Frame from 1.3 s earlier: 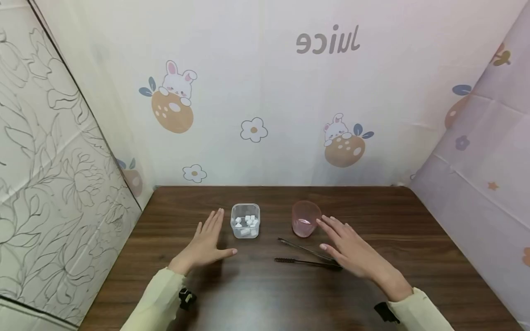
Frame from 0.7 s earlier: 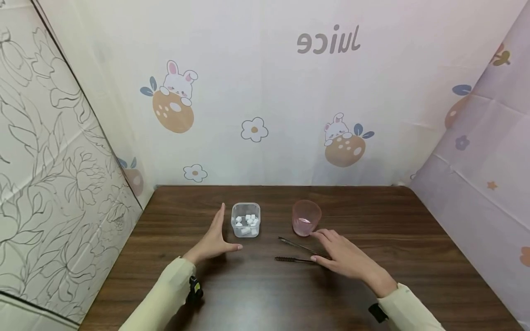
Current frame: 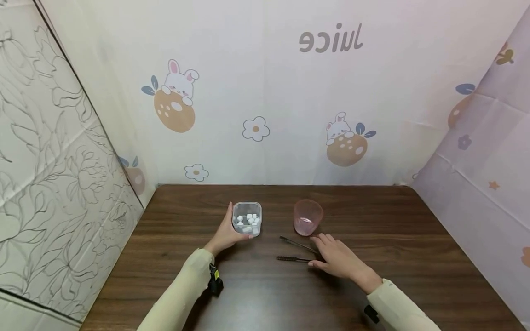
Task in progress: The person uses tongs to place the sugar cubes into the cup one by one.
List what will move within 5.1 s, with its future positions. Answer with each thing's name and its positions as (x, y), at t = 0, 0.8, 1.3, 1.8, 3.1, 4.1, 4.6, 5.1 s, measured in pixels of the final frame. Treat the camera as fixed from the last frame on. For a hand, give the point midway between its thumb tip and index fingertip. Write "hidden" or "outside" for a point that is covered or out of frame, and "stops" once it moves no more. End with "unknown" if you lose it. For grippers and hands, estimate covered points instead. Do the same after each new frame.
dark metal tongs: (308, 255) (308, 255) (308, 254) (307, 250) (290, 231) (273, 215) (266, 215) (262, 214)
right hand: (319, 253) (319, 259) (321, 259) (321, 256) (306, 239) (285, 218) (278, 218) (274, 217)

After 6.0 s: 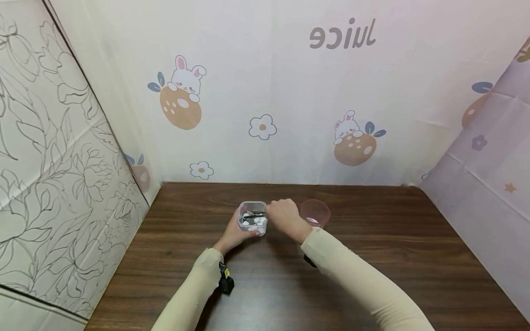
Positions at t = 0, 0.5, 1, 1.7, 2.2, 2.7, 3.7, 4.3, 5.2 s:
dark metal tongs: (265, 213) (263, 216) (262, 215) (265, 213) (269, 212) (278, 209) (296, 202) (312, 202) (339, 208)
white sugar cube: hidden (246, 216) (245, 216) (245, 213) (248, 212) (253, 208) (270, 200) (285, 198) (310, 201)
right hand: (281, 215) (279, 217) (279, 216) (283, 214) (285, 214) (290, 213) (312, 208) (330, 210) (356, 216)

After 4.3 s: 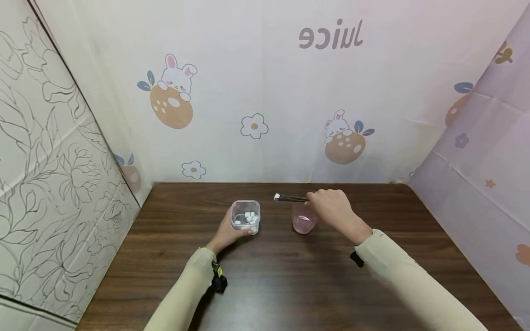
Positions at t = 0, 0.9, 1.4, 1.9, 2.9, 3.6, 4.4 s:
dark metal tongs: (303, 200) (330, 205) (332, 209) (330, 212) (325, 211) (324, 211) (318, 202)
white sugar cube: (277, 196) (301, 198) (304, 204) (303, 207) (301, 210) (302, 216) (302, 216)
right hand: (320, 207) (346, 213) (347, 218) (346, 220) (339, 218) (339, 217) (333, 210)

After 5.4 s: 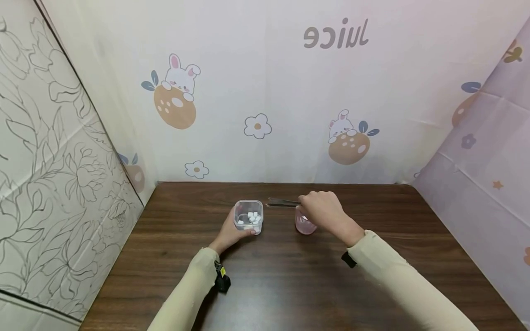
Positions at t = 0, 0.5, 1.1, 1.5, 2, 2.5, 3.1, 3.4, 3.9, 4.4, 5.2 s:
dark metal tongs: (296, 204) (285, 206) (272, 213) (264, 215) (262, 218) (260, 218) (260, 218) (263, 215) (270, 208) (278, 204) (295, 202)
white sugar cube: (240, 222) (240, 222) (240, 222) (240, 222) (240, 222) (240, 222) (241, 221) (242, 219) (245, 210) (252, 205) (269, 201)
right hand: (311, 210) (299, 212) (285, 216) (278, 218) (275, 219) (273, 218) (274, 217) (277, 216) (282, 212) (291, 209) (312, 208)

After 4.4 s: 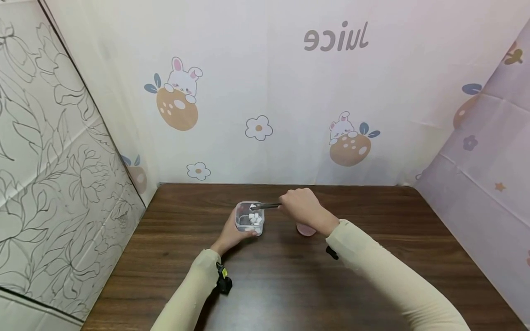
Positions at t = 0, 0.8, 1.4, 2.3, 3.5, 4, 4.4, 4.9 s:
dark metal tongs: (278, 205) (296, 203) (308, 203) (326, 202) (331, 212) (326, 216) (324, 216) (329, 207)
white sugar cube: (253, 206) (269, 202) (282, 200) (300, 198) (307, 211) (303, 217) (303, 226) (303, 226)
right hand: (292, 210) (312, 209) (326, 210) (345, 210) (348, 221) (342, 221) (339, 220) (345, 213)

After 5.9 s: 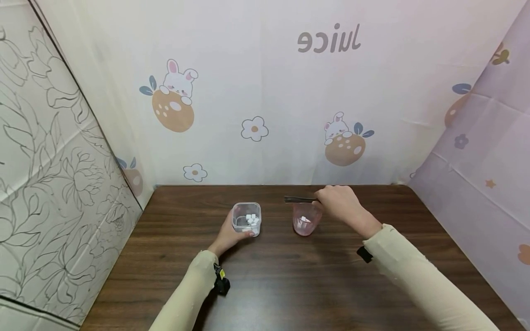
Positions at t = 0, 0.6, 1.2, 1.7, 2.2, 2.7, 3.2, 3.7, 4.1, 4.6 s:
dark metal tongs: (312, 200) (292, 199) (275, 207) (272, 211) (268, 213) (262, 215) (258, 214) stops
right hand: (326, 206) (304, 205) (288, 211) (285, 215) (282, 216) (279, 212) (272, 208) (271, 209) stops

